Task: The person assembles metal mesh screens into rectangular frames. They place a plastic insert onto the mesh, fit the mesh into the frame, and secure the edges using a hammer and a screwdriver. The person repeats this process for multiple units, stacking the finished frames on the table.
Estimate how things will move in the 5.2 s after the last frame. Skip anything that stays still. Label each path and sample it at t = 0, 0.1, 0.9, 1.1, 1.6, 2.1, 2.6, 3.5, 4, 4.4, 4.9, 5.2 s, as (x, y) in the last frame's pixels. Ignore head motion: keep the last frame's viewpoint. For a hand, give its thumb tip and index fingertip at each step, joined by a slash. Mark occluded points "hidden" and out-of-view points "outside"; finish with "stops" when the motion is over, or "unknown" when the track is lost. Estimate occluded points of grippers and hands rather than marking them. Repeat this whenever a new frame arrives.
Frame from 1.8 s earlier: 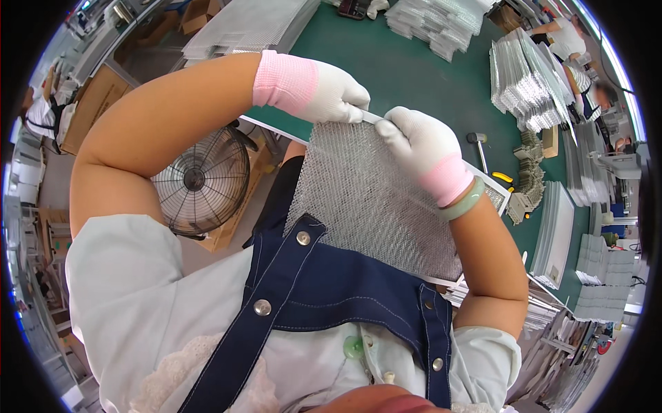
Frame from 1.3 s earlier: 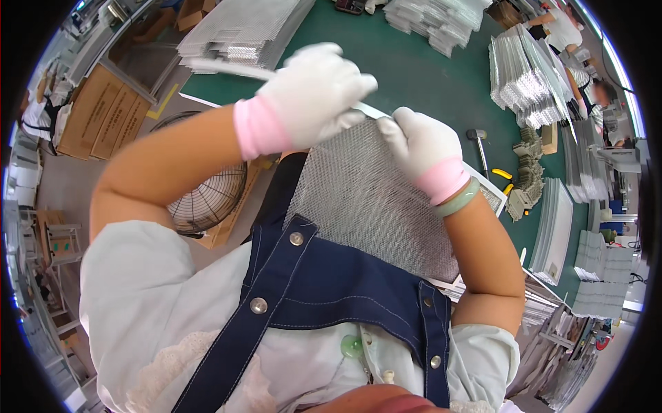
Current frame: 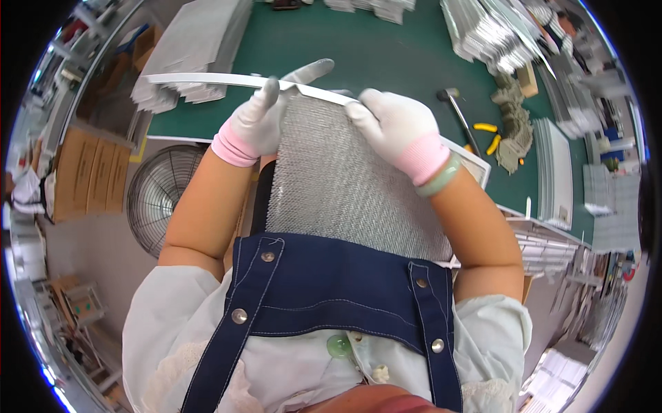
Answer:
metal mesh screen with plastic insert: (354, 186) (355, 184) (366, 174) (354, 189) (366, 186) (368, 186) (382, 187) (381, 186) (383, 187) (381, 188) (376, 188) (370, 191)
rectangular aluminum frame: (370, 173) (371, 172) (378, 164) (365, 178) (378, 177) (376, 180) (385, 182) (384, 181) (386, 183) (384, 184) (380, 183) (375, 186)
orange plastic scraper: hidden hidden hidden hidden hidden hidden (473, 156) (473, 156) (473, 156) (476, 159) (444, 162) (443, 170)
left hand: (278, 72)/(335, 78) (300, 65)/(333, 81) (295, 97)/(293, 92) (365, 105)/(359, 91) (363, 117)/(352, 108) (368, 117)/(354, 108) (378, 127)/(364, 123) (375, 125)/(358, 122) (373, 125)/(357, 121) (377, 128)/(358, 125) (377, 129)/(358, 126) (380, 134)/(362, 131)
right hand: (349, 107)/(369, 114) (352, 105)/(368, 112) (389, 111)/(396, 113) (373, 115)/(380, 111) (407, 126)/(424, 128) (416, 133)/(417, 125) (482, 144)/(493, 157) (468, 167)/(482, 163) (469, 168)/(480, 162) (469, 170)/(472, 165) (449, 182)/(449, 166) (446, 190)/(450, 176)

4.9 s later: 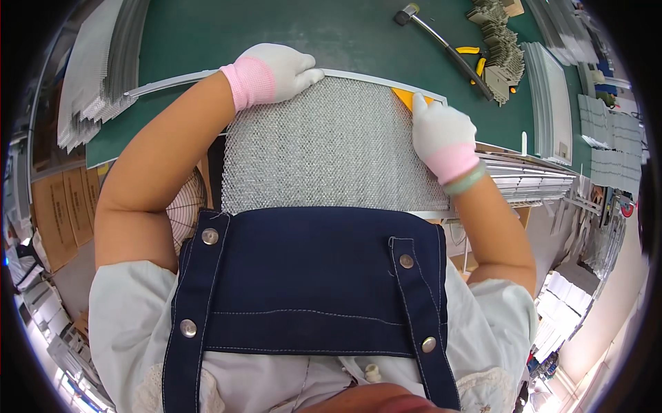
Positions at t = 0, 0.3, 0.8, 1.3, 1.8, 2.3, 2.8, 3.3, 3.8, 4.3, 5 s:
metal mesh screen with plastic insert: (333, 145) (325, 151) (322, 154) (327, 149) (324, 145) (374, 57) outside (339, 40) (334, 90) (290, 97) (291, 90)
rectangular aluminum frame: (336, 138) (330, 144) (327, 147) (332, 141) (331, 132) (369, 82) outside (333, 51) (325, 99) (283, 104) (288, 99)
orange plastic scraper: (414, 103) (414, 114) (363, 102) (402, 52) (420, 61) stops
left hand: (318, 74)/(296, 74) (324, 80)/(301, 80) (325, 82)/(303, 82) (321, 74)/(298, 76) (305, 51)/(296, 60) (181, 65)/outside unknown
right hand: (424, 123)/(423, 102) (422, 134)/(425, 115) (366, 119)/(375, 111) (409, 77)/(413, 55) (353, 61)/(372, 76) (495, 17)/(485, 33) (471, 19)/(449, 21) (441, 50)/(435, 31) (409, 147)/(405, 119) (349, 140)/(344, 133) (349, 135)/(346, 133)

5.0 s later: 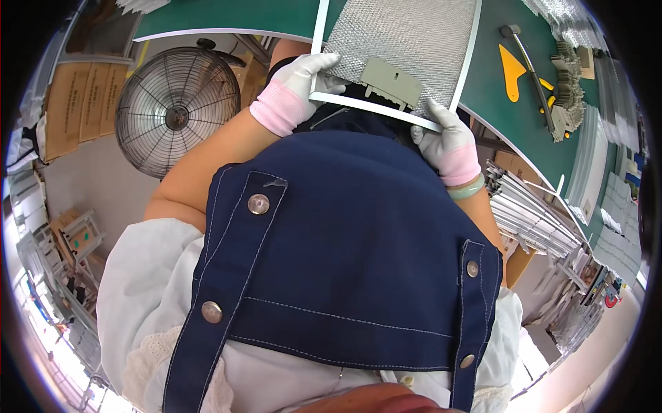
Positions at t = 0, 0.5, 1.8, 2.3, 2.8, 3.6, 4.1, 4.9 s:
metal mesh screen with plastic insert: (401, 36) (408, 37) (405, 44) (405, 48) (404, 50) (411, 50) (404, 53) (402, 43)
left hand: (333, 54)/(340, 56) (348, 55)/(338, 56) (342, 56)/(344, 54) (351, 70)/(359, 67) (353, 68)/(355, 67) (345, 78)/(343, 85) (331, 110)/(319, 105) (326, 97)/(337, 80)
right hand: (434, 101)/(430, 99) (438, 98)/(436, 99) (442, 103)/(434, 100) (447, 105)/(438, 102) (446, 104)/(438, 100) (456, 110)/(443, 99) (451, 117)/(441, 109) (445, 111)/(431, 104)

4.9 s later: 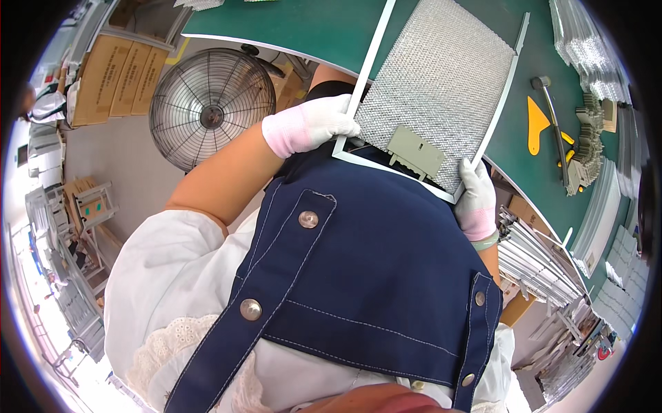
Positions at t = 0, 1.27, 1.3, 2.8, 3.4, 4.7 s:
metal mesh screen with plastic insert: (437, 88) (437, 91) (436, 91) (436, 92) (443, 79) (505, 44)
rectangular aluminum frame: (430, 91) (434, 94) (433, 94) (433, 95) (440, 82) (505, 48)
left hand: (360, 131)/(372, 114) (389, 100)/(391, 94) (389, 100)/(393, 94) (387, 128)/(393, 116) (389, 79)/(384, 76) unknown
right hand: (468, 158)/(456, 149) (461, 143)/(452, 132) (460, 142)/(451, 132) (443, 158)/(431, 159) (462, 161)/(452, 152) (485, 196)/(487, 169)

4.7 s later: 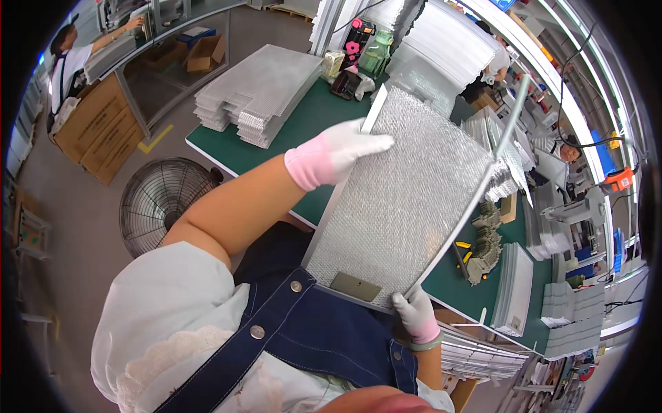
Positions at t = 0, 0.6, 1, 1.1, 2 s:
metal mesh screen with plastic insert: (398, 196) (412, 209) (411, 205) (410, 207) (457, 177)
rectangular aluminum frame: (398, 198) (412, 211) (411, 208) (410, 209) (455, 181)
left hand: (393, 139)/(404, 136) (405, 137)/(408, 135) (408, 113)/(394, 122) (408, 113)/(393, 125) (425, 87)/(424, 76)
right hand: (392, 295)/(393, 279) (454, 258)/(455, 237) (447, 256)/(448, 235) (447, 257)/(448, 235) (475, 235)/(479, 215)

